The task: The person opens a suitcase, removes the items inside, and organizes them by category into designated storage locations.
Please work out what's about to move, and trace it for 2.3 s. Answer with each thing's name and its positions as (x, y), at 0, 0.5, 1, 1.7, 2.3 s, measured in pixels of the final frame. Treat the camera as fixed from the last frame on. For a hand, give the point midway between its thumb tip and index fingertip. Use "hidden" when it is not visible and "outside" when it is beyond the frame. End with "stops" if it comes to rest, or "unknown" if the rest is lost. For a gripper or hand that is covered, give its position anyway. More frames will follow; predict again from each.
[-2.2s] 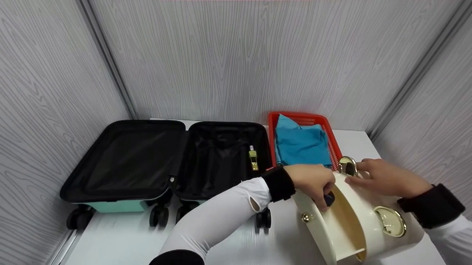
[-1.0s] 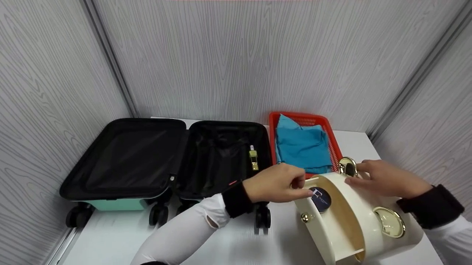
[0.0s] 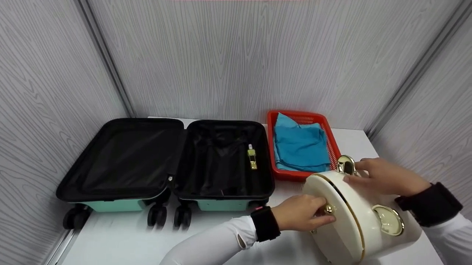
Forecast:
left hand: (324, 213) (320, 218) (311, 221) (290, 228) unknown

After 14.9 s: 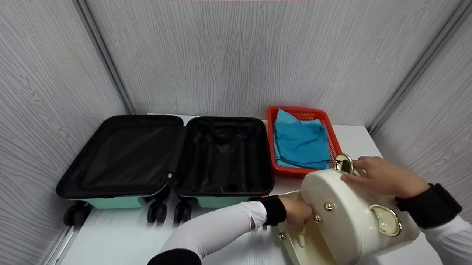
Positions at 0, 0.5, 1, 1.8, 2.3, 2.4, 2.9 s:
left hand: (294, 221) (293, 219) (292, 214) (277, 236) (286, 234) (288, 234) unknown

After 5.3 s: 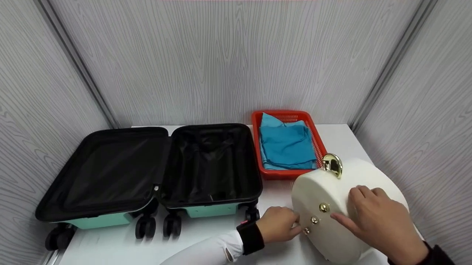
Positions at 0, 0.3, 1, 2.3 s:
cream cosmetic organizer with drawers: (348, 210) (354, 207) (376, 182) hidden
left hand: (294, 222) (270, 197) (244, 196) unknown
right hand: (342, 206) (355, 199) (400, 178) unknown

